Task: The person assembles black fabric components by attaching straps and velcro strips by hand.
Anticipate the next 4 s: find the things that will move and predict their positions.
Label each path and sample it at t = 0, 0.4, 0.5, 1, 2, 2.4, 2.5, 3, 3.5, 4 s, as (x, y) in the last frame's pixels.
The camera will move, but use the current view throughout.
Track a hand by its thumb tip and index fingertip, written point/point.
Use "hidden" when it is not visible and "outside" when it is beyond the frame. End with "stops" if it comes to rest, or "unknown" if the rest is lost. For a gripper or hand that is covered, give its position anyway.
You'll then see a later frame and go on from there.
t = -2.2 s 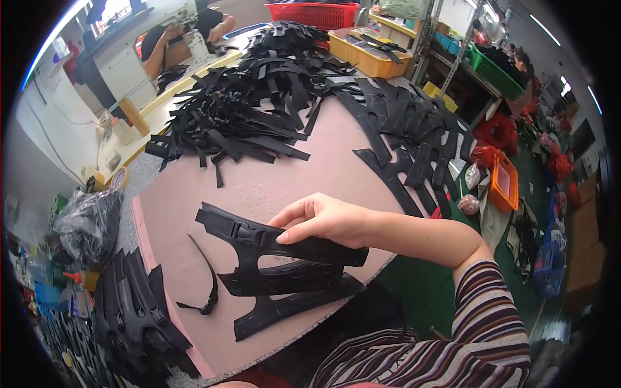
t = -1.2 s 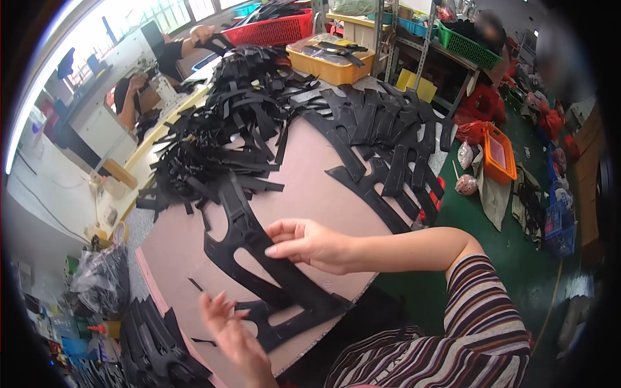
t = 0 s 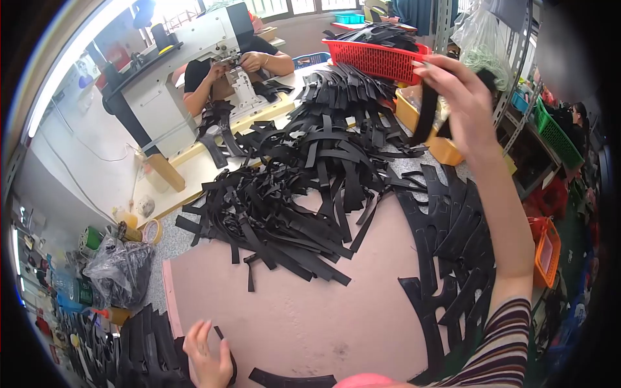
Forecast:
black fabric panel with buckle: (437, 92) (270, 64) (261, 90) hidden hidden hidden hidden hidden hidden hidden
black buckle strap: (228, 359) (228, 359) (228, 359) (228, 359) outside outside outside outside outside outside
left hand: (220, 341)/(205, 324) outside/(191, 382) outside/(191, 381) outside/(202, 387) outside outside outside outside stops
right hand: (432, 71)/(422, 60) (263, 84)/(284, 70) (255, 119)/(269, 105) (334, 367)/(332, 356) outside outside outside outside stops

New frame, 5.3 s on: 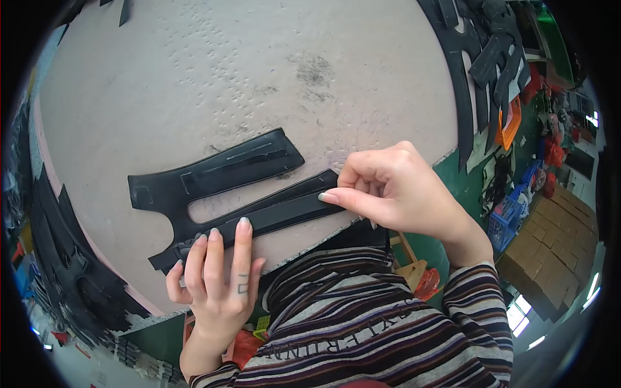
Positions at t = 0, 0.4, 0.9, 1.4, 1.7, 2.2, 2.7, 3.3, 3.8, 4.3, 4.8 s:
black H-shaped fabric panel: (181, 213) (181, 213) (181, 213) (181, 213) (181, 213) (181, 213) (181, 213) (181, 213) (181, 213) (67, 294) (72, 277)
black buckle strap: (196, 244) (199, 244) (198, 244) (205, 246) (217, 257) (201, 249) (204, 245) (204, 246) (188, 258) (72, 291) hidden
left hand: (257, 257)/(242, 228) (254, 257)/(240, 228) (243, 253)/(239, 225) (187, 271)/(162, 257) (188, 280)/(167, 268) (174, 266)/(170, 268) (169, 276)/(170, 282) (193, 288)/(167, 270) (154, 270)/(136, 251) (58, 328)/(46, 318) (58, 326)/(52, 332)
right hand: (331, 197)/(352, 198) (338, 213)/(351, 194) (323, 254)/(319, 201) (248, 264)/(237, 247) (247, 262)/(235, 246) (229, 277)/(198, 257) (214, 284)/(183, 259) (213, 284)/(172, 258) (210, 287)/(171, 267) (316, 249)/(292, 239) (449, 93)/(466, 69)

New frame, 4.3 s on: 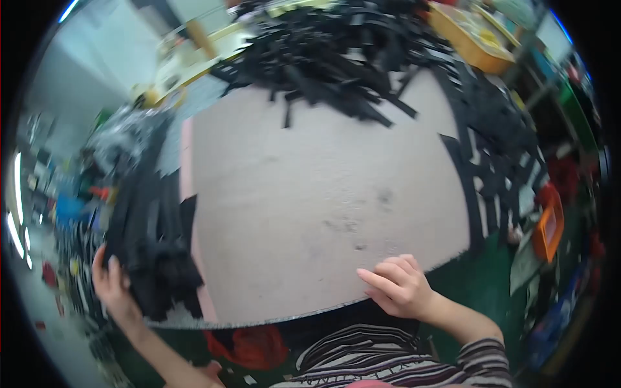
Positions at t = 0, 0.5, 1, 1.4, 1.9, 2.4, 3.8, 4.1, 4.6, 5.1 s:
black H-shaped fabric panel: (146, 252) (158, 248) stops
black buckle strap: (155, 254) hidden hidden hidden (178, 245) stops
black H-shaped fabric panel: (468, 170) (468, 170) (308, 244) stops
black buckle strap: hidden hidden hidden (359, 79) (328, 278) (330, 312) (301, 268) (300, 266) (305, 262) (305, 265)
left hand: (116, 259)/(108, 244) (105, 260)/(92, 257) (294, 270)/(298, 240) (300, 278)/(296, 246) (328, 285)/(328, 271) (317, 315)/(316, 304) (316, 284)/(329, 266) (327, 287)/(335, 267) (345, 290)/(343, 267) (338, 289)/(342, 266)
right hand: (366, 292)/(357, 273) (453, 205)/(463, 189) (337, 285)/(328, 270) (361, 89)/(359, 80) (358, 290)/(358, 270) (345, 306)/(352, 304) (360, 263)/(371, 261) (398, 255)/(406, 261) (398, 256)/(408, 256) (376, 307)/(375, 262)

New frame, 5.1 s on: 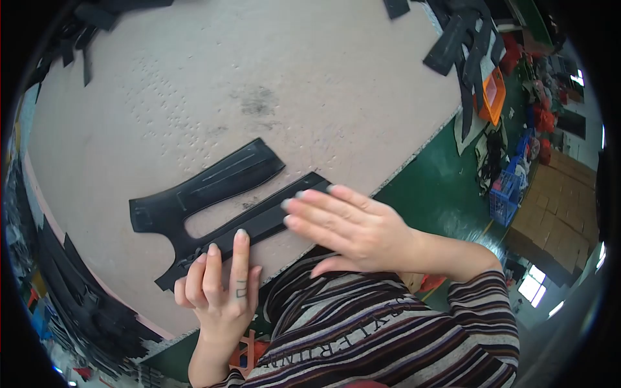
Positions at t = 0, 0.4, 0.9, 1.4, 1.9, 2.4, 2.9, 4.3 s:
black H-shaped fabric panel: (178, 233) (178, 233) (178, 233) (178, 233) (178, 233) (178, 233) (177, 222) (77, 315)
black buckle strap: (194, 260) (194, 264) (208, 262) (206, 261) (209, 257) (194, 265) (72, 309) (72, 309)
left hand: (253, 265)/(241, 238) (189, 289)/(162, 277) (184, 287)/(178, 288) (184, 282)/(176, 284) (169, 291)/(172, 298) (196, 304)/(169, 284) (142, 232)/(116, 212) (63, 200)/(54, 190)
right hand: (314, 273)/(286, 218) (255, 272)/(253, 261) (237, 294)/(211, 272) (221, 295)/(186, 274) (222, 298)/(183, 275) (214, 296)/(172, 277) (227, 298)/(180, 295) (321, 182)/(288, 156)

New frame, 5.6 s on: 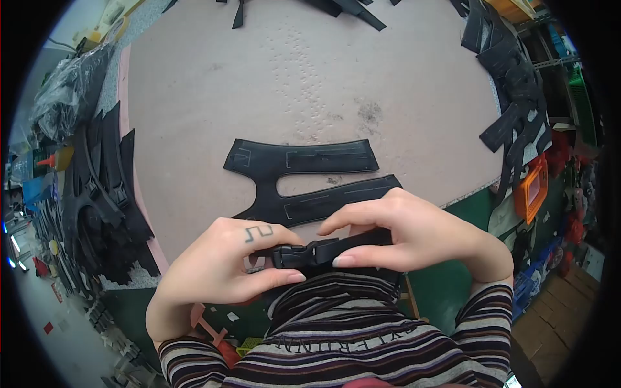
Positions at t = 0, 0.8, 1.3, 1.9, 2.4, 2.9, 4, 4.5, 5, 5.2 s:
black buckle strap: (294, 256) (295, 263) (274, 220) (264, 221) (267, 214) (282, 209) (282, 235) (272, 226) stops
left hand: (297, 283)/(295, 246) (277, 264)/(270, 252) (262, 221)/(249, 213) (287, 241)/(295, 216) (317, 244)/(317, 213) (330, 242)/(331, 206) (254, 247)/(242, 233) (246, 230)/(238, 232) (223, 241)/(220, 247) (221, 238)/(219, 245)
right hand: (337, 256)/(347, 246) (319, 257)/(329, 252) (310, 208)/(324, 205) (348, 207)/(359, 201) (397, 193)/(407, 198) (401, 193)/(409, 182) (303, 237)/(301, 226) (284, 245)/(262, 224) (272, 252)/(251, 225) (272, 261)/(245, 227)

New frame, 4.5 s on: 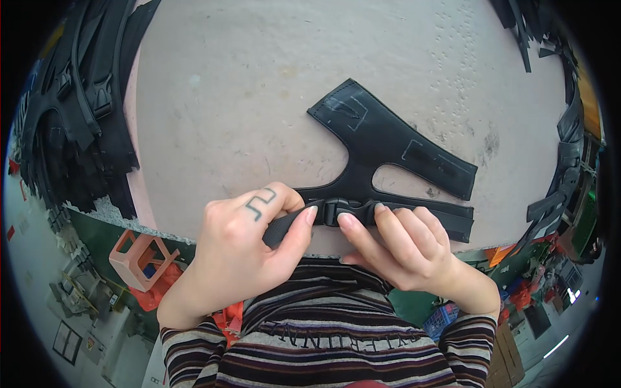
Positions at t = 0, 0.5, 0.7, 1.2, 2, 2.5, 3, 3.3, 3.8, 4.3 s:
black H-shaped fabric panel: (361, 173) (361, 173) (361, 173) (361, 173) (370, 203) (73, 94) (69, 92) stops
black buckle strap: (337, 212) (342, 209) (341, 210) (333, 209) (360, 260) (88, 105) hidden hidden hidden hidden
left hand: (305, 213)/(294, 213) (257, 210)/(247, 216) (255, 206)/(247, 213) (277, 241)/(274, 208) (372, 199)/(389, 146) (56, 138)/(34, 129) (298, 189)/(332, 137) (288, 228)/(311, 199) (288, 213)/(299, 168) (287, 210)/(301, 166)
right hand: (350, 247)/(339, 217) (329, 249)/(317, 209) (320, 256)/(306, 208) (325, 251)/(311, 201) (367, 266)/(377, 243) (416, 264)/(438, 255) (529, 227)/(535, 220) (477, 310)/(464, 305) (405, 185)/(396, 186) (412, 182)/(404, 182)

